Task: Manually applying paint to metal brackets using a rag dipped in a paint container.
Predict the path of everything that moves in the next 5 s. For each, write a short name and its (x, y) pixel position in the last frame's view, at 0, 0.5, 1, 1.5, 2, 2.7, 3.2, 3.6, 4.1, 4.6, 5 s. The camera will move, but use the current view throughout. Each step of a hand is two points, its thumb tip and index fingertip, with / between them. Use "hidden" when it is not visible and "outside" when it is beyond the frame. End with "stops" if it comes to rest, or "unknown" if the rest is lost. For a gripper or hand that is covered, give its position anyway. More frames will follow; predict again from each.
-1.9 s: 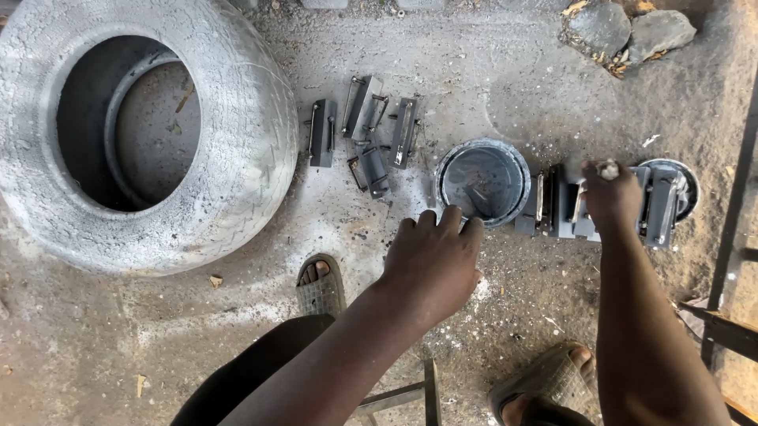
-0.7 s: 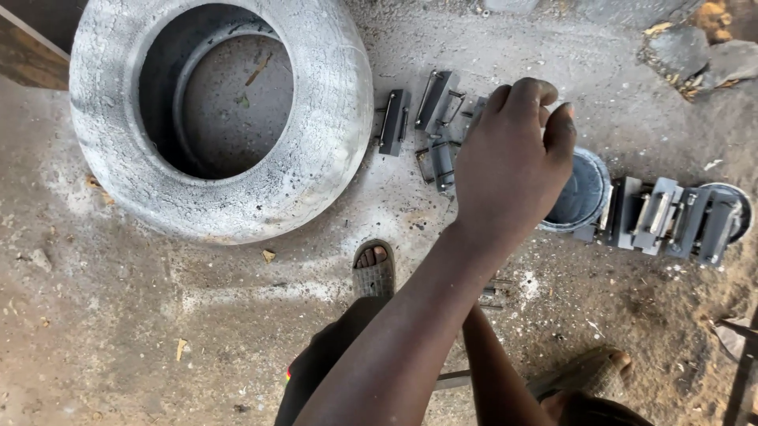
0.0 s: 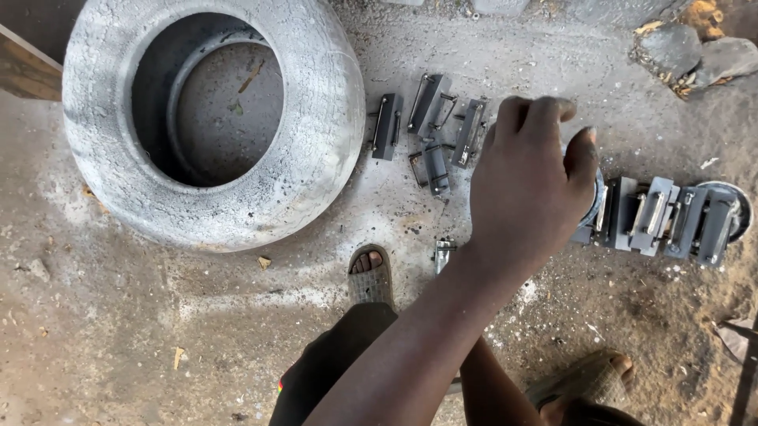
paint-soaked rag applicator: hidden hidden (545, 246) (509, 285) (485, 284) (656, 194) (674, 199) (670, 203) (672, 227) (654, 231) (690, 206)
long metal angle bracket: hidden hidden (531, 168) (466, 83) (505, 115) (643, 143) (653, 137) (656, 133) (592, 140) (603, 198) (687, 151)
metal bracket with protruding bolts: hidden hidden (507, 210) (521, 234) (434, 287) stops
left hand: (587, 137)/(567, 114) (577, 134)/(568, 131) (529, 129)/(493, 150) (484, 107)/(451, 109) (504, 108)/(501, 106) (596, 142)/(587, 150) (588, 151)/(585, 149) (617, 132)/(581, 158) (551, 89)/(549, 123) (614, 188)/(584, 178) (614, 202)/(599, 194)
right hand: (477, 279)/(478, 273) (465, 248)/(465, 235) (537, 212)/(539, 190) (505, 246)/(502, 251) (462, 260)/(464, 274) (717, 139)/(702, 148) (720, 149)/(720, 135) (703, 155)/(712, 160) (676, 171)/(674, 181) (646, 186)/(660, 131) (756, 133)/(754, 122)

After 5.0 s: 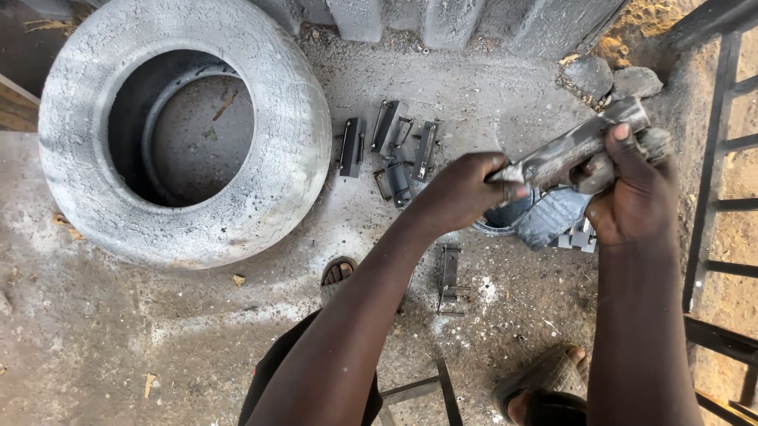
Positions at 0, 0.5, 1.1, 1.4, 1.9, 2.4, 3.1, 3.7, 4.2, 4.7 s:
paint-soaked rag applicator: (580, 192) (555, 209) (505, 197) (493, 191) (528, 187) (508, 210) (664, 218) (642, 180) (664, 174) (691, 170)
long metal angle bracket: (571, 148) (508, 102) (479, 108) (468, 105) (477, 110) (479, 115) (526, 151) (582, 176) (565, 169) (558, 164)
left hand: (522, 191)/(516, 187) (478, 123)/(458, 110) (457, 124)/(460, 131) (449, 123)/(448, 134) (454, 113)/(444, 149) (453, 123)/(463, 139) (490, 136)/(488, 160) (541, 154)/(535, 191) (529, 150)/(525, 149) (519, 144)/(513, 141)
right hand: (611, 131)/(615, 124) (625, 169)/(585, 200) (508, 200)/(514, 187) (492, 195)/(498, 182) (533, 185)/(530, 187) (520, 210)/(520, 213) (692, 216)/(673, 215) (672, 181)/(666, 176) (686, 177)/(689, 175) (706, 167)/(710, 167)

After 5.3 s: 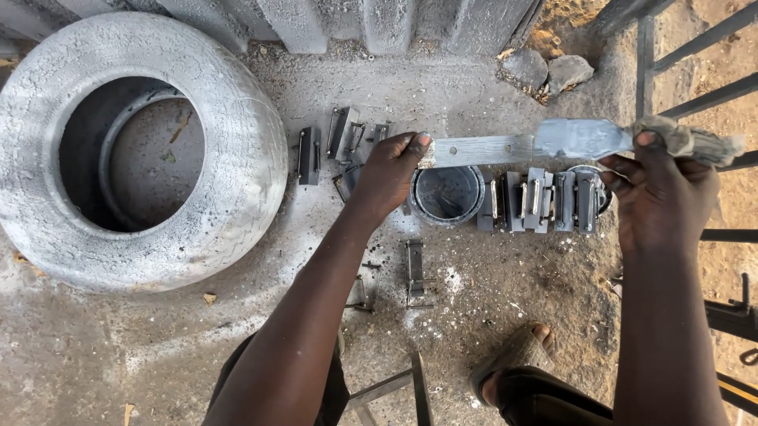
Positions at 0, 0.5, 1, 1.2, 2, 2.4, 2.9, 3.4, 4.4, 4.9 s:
paint-soaked rag applicator: (628, 138) (557, 142) (616, 133) (588, 132) (537, 165) (659, 132) (545, 176) (552, 181) (511, 231) (680, 155)
long metal angle bracket: (474, 150) (476, 151) (475, 149) (472, 145) (470, 125) (495, 143) (482, 118) (486, 126) (483, 131) (508, 140)
left hand: (427, 136)/(432, 136) (439, 139)/(451, 149) (435, 138)/(416, 168) (428, 143)/(438, 160) (420, 143)/(430, 150) (440, 153)/(448, 162) (439, 146)/(438, 152) (438, 149)/(447, 154) (446, 148)/(444, 156) (456, 158)/(453, 170)
right hand: (635, 133)/(644, 144) (575, 136)/(584, 137) (611, 132)/(621, 130) (573, 145)/(599, 132) (529, 186)/(543, 169) (631, 135)/(674, 115) (531, 178)/(540, 159) (538, 194)/(542, 177) (497, 236)/(495, 223) (666, 159)/(706, 158)

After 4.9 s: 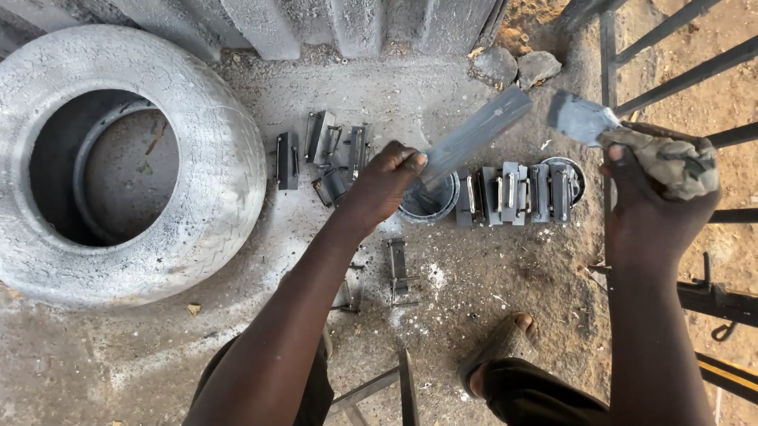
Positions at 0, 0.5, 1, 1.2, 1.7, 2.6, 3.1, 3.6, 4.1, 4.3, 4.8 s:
paint-soaked rag applicator: (628, 142) (567, 151) (495, 196) (545, 184) (467, 217) (449, 214) (505, 200) (420, 187) (435, 181) (468, 177) (512, 164)
long metal angle bracket: (471, 136) (473, 160) (454, 157) (448, 167) (447, 173) (443, 186) (405, 123) (383, 103) (379, 105) (396, 115) (425, 151)
left hand: (423, 155)/(422, 168) (427, 171)/(430, 174) (421, 158)/(415, 177) (414, 183)/(411, 187) (449, 208)/(441, 224) (443, 194)/(442, 209) (369, 135)/(374, 155) (352, 123)/(366, 133) (348, 124)/(361, 132) (364, 132)/(376, 141) (390, 153)/(400, 167)
right hand: (615, 147)/(651, 144) (570, 148)/(574, 155) (485, 215)/(495, 194) (534, 219)/(533, 192) (464, 228)/(469, 206) (451, 212)/(456, 208) (494, 183)/(503, 214) (432, 198)/(422, 178) (442, 186)/(446, 170) (465, 181)/(469, 177) (534, 164)/(521, 165)

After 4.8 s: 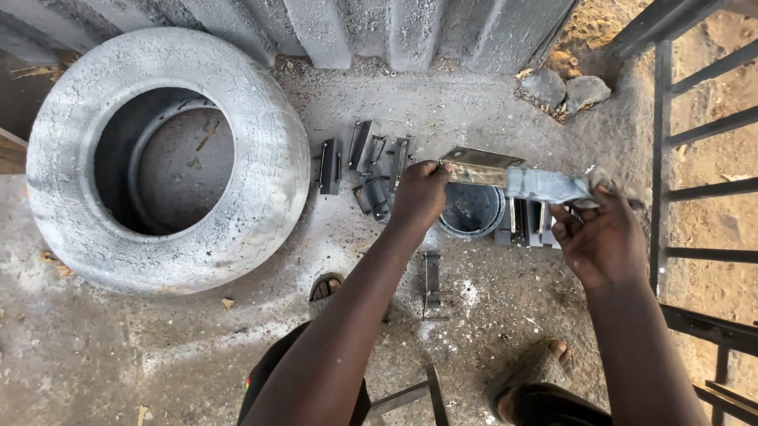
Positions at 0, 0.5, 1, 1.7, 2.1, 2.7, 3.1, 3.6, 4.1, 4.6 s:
paint-soaked rag applicator: (574, 188) (580, 188) (629, 184) (624, 171) (561, 192) (634, 170) (549, 192) (555, 175) (545, 169) (562, 168)
long metal angle bracket: (483, 168) (507, 182) (506, 172) (511, 165) (507, 167) (501, 159) (497, 161) (495, 168) (500, 167) (500, 153)
left hand: (448, 168)/(455, 181) (476, 181)/(480, 194) (464, 169)/(469, 182) (461, 169)/(466, 170) (469, 169)/(453, 189) (456, 165)/(462, 177) (463, 172)/(464, 190) (464, 172)/(474, 184) (466, 170)/(484, 179) (463, 170)/(470, 179)
right hand: (599, 190)/(584, 189) (596, 184)/(598, 177) (638, 178)/(640, 177) (633, 168)/(637, 169) (551, 211)/(559, 207) (624, 185)/(624, 171) (546, 209)/(553, 183) (548, 204)/(561, 183) (542, 193)/(557, 168) (556, 190)/(574, 176)

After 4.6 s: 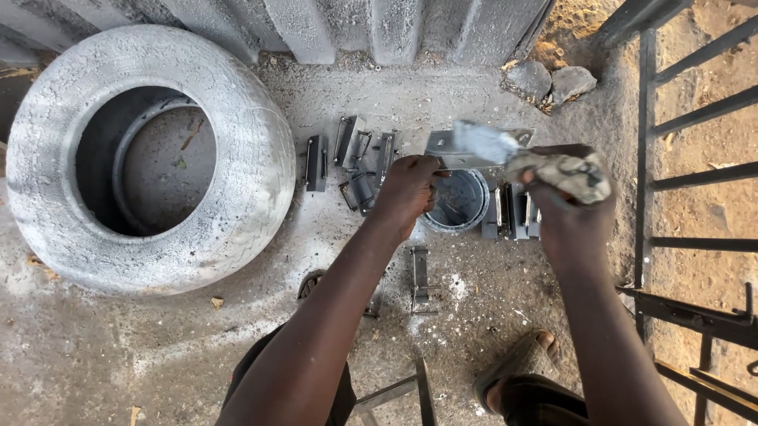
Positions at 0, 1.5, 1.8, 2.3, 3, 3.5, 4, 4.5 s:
paint-soaked rag applicator: (535, 161) (603, 142) (598, 145) (527, 160) (603, 147) (630, 147) (592, 155) (612, 161)
long metal angle bracket: (477, 147) (483, 143) (482, 142) (494, 133) (491, 137) (491, 151) (496, 153) (499, 152)
left hand: (441, 165)/(448, 174) (426, 162)/(432, 169) (428, 160)/(435, 166) (441, 154)/(461, 162) (447, 156)/(455, 158) (449, 160)/(446, 176) (450, 159)/(457, 168) (449, 160)/(451, 169)
right hand: (531, 183)/(548, 169) (602, 150)/(623, 147) (588, 166)/(612, 159) (514, 181)/(530, 161) (588, 159)/(616, 153) (624, 149)/(644, 151) (606, 200)/(624, 199) (623, 158)/(628, 159)

